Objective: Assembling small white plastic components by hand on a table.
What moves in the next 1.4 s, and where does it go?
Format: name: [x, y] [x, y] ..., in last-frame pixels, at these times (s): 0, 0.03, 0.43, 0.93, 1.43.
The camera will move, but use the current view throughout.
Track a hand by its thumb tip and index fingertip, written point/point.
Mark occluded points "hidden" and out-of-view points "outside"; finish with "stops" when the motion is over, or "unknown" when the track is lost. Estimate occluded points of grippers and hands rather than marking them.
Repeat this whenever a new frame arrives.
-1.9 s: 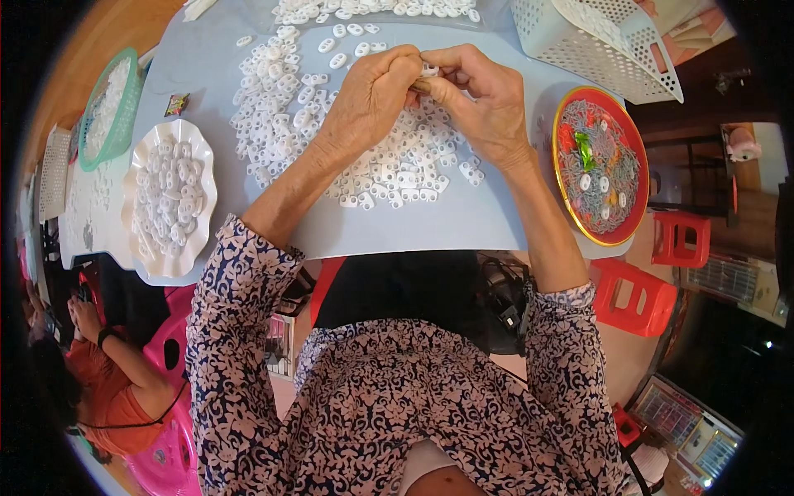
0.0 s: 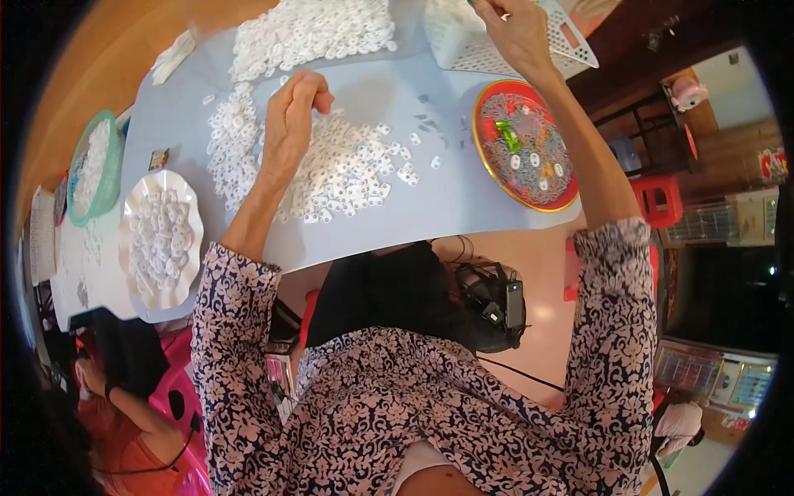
small flat white plastic piece: hidden hidden [335, 113] [336, 113] [346, 95]
left hand: [309, 82]/[321, 99] [302, 81]/[316, 97] [273, 69]/[299, 78] [293, 74]/[311, 84] [307, 77]/[318, 88]
right hand: [472, 7]/[476, 4] [458, 8]/[460, 4] [364, 117]/[359, 111] [347, 112]/[342, 105] [350, 95]/[349, 95]

